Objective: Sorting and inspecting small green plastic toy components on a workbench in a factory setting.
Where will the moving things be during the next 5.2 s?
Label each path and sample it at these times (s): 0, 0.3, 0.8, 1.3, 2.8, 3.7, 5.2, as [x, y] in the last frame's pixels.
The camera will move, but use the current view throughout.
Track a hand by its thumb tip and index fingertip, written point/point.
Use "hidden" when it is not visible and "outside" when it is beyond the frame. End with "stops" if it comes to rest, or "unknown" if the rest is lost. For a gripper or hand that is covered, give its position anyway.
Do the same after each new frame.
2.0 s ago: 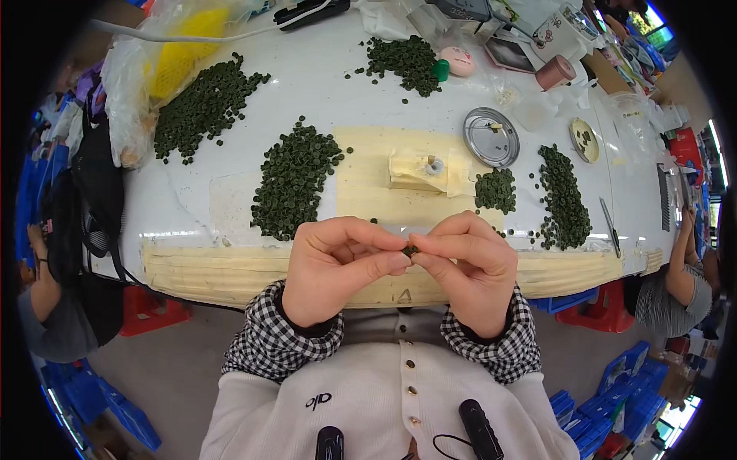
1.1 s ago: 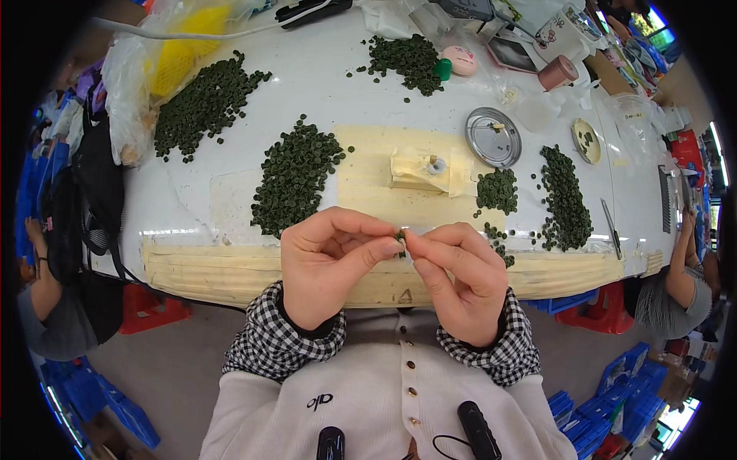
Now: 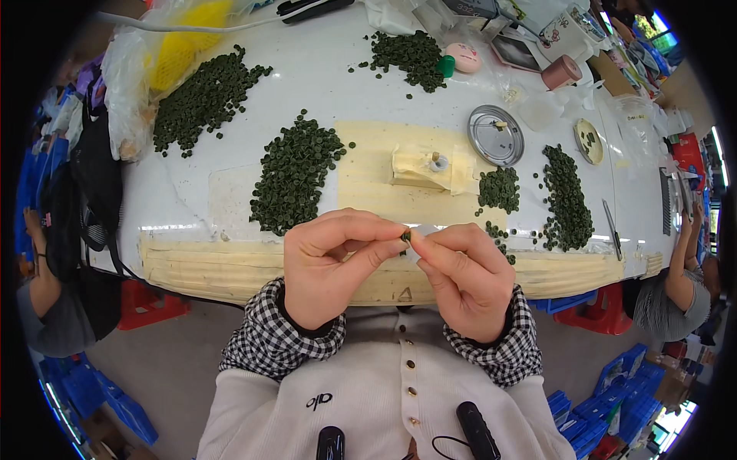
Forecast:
small green plastic toy component: [407, 236] [405, 234] [406, 241] [405, 235] [402, 231] [405, 231] [396, 224]
thin wooden-handled applicator: [435, 156] [435, 156] [435, 156] [435, 156] [435, 156] [425, 221] [445, 152]
left hand: [393, 250]/[399, 231] [391, 248]/[397, 231] [393, 252]/[399, 236] [391, 251]/[396, 230] [391, 247]/[393, 226] [390, 246]/[395, 227] [384, 239]/[386, 217]
right hand: [421, 261]/[412, 233] [421, 262]/[413, 228] [418, 266]/[407, 238] [423, 263]/[413, 229] [452, 162]/[462, 146] [427, 214]/[433, 202] [421, 254]/[410, 217]

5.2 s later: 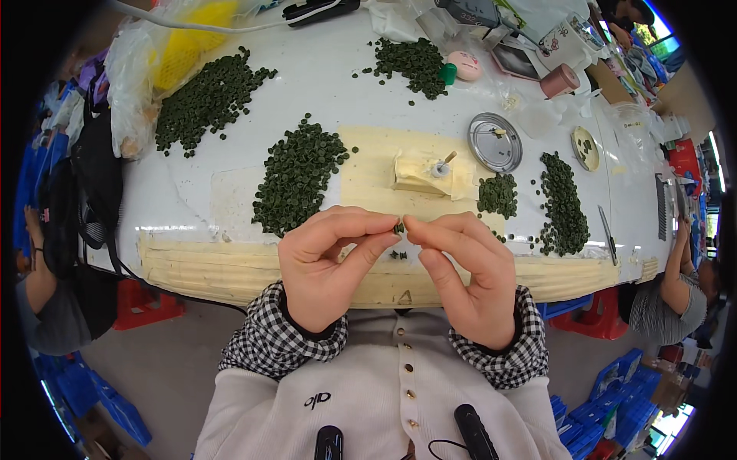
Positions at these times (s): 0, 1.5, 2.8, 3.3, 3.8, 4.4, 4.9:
left hand: [386, 242]/[389, 221] [389, 245]/[396, 228] [350, 202]/[351, 188] [363, 217]/[364, 200] [364, 215]/[365, 199] [370, 215]/[370, 203] outside/[368, 429]

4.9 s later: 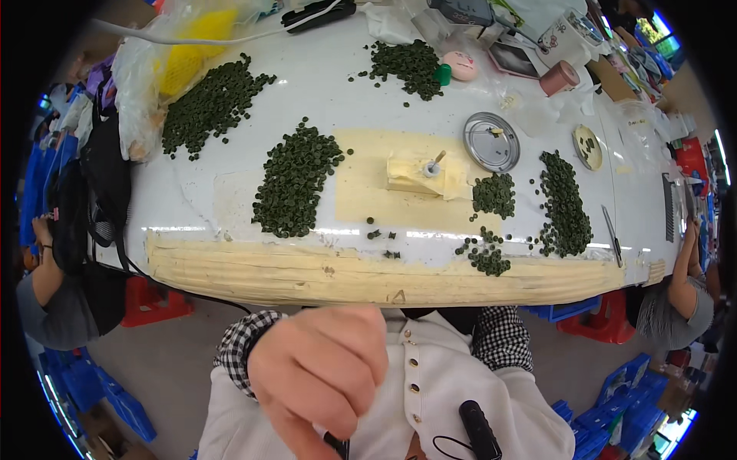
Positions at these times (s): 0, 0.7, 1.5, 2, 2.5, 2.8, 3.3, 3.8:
small green plastic toy component: hidden hidden hidden hidden hidden hidden [476, 243] [437, 241]
left hand: [348, 457]/[346, 424] outside outside [304, 233]/[303, 225] [308, 230]/[309, 222] [306, 226]/[309, 221] [313, 219]/[320, 204] [401, 242]/[413, 222]

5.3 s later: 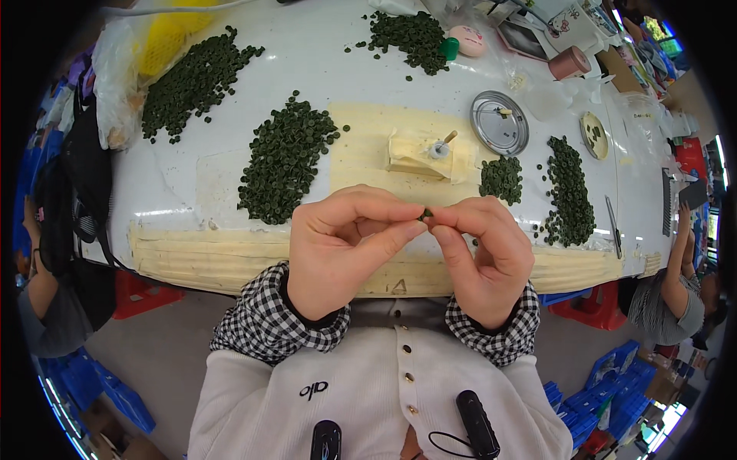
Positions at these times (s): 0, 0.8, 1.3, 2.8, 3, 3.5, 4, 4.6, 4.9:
small green plastic toy component: [426, 215] [434, 232] [468, 262] [480, 263] [496, 265] [487, 265] [476, 270] [435, 239] [424, 234]
left hand: [410, 235]/[416, 211] [421, 244]/[422, 204] [411, 297]/[401, 246] outside outside outside outside [407, 253]/[417, 223] [405, 249]/[408, 225]
right hand: [436, 230]/[438, 210] [443, 243]/[438, 216] [456, 270]/[464, 252] [469, 270]/[478, 250] [486, 272]/[494, 254] [476, 273]/[484, 254] [467, 278]/[473, 258] [432, 250]/[433, 228] [426, 244]/[429, 218]

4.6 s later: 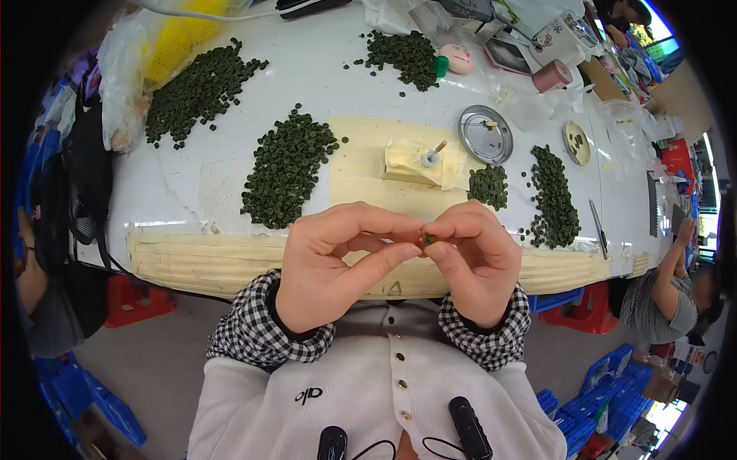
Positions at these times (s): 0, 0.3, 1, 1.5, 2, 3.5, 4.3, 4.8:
small green plastic toy component: [428, 239] [418, 235] [413, 228] [409, 221] [409, 222] [407, 223] [384, 212] [388, 211]
left hand: [403, 252]/[411, 224] [400, 249]/[403, 227] [394, 241]/[402, 220] [390, 231]/[400, 209] [394, 231]/[403, 209] [390, 230]/[398, 211] [372, 224]/[375, 207] [374, 221]/[376, 204]
right hand: [425, 250]/[426, 229] [419, 246]/[422, 220] [418, 248]/[418, 224] [417, 244]/[413, 215] [415, 247]/[413, 218] [415, 247]/[416, 217] [568, 434]/outside [496, 226]/[486, 203]

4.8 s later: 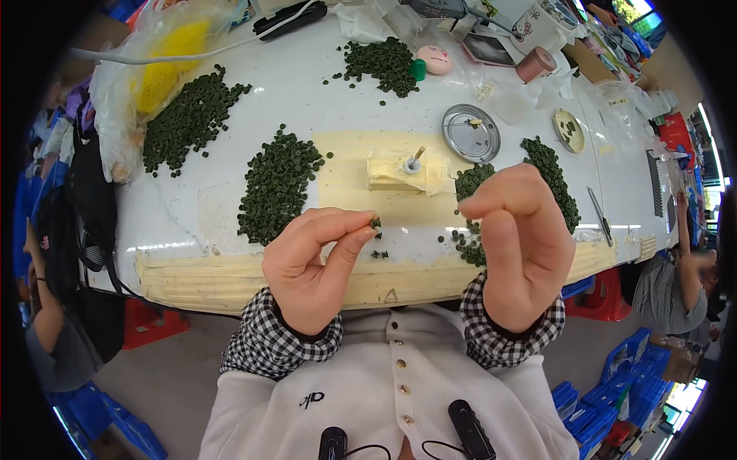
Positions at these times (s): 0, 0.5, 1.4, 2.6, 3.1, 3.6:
thin wooden-handled applicator: [418, 153] [421, 153] [406, 214] [415, 152] stops
small green plastic toy component: [375, 222] [383, 216] [386, 221] [384, 221] [386, 226] [389, 229]
left hand: [363, 232]/[363, 216] [369, 226]/[368, 210] [372, 230]/[374, 213] [370, 231]/[371, 211] [370, 233]/[378, 214] [374, 236]/[381, 217]
right hand: [473, 230]/[463, 207] [430, 159]/[435, 146] [416, 208]/[421, 196] [417, 256]/[401, 219] [413, 257]/[395, 227] [414, 259]/[396, 229]

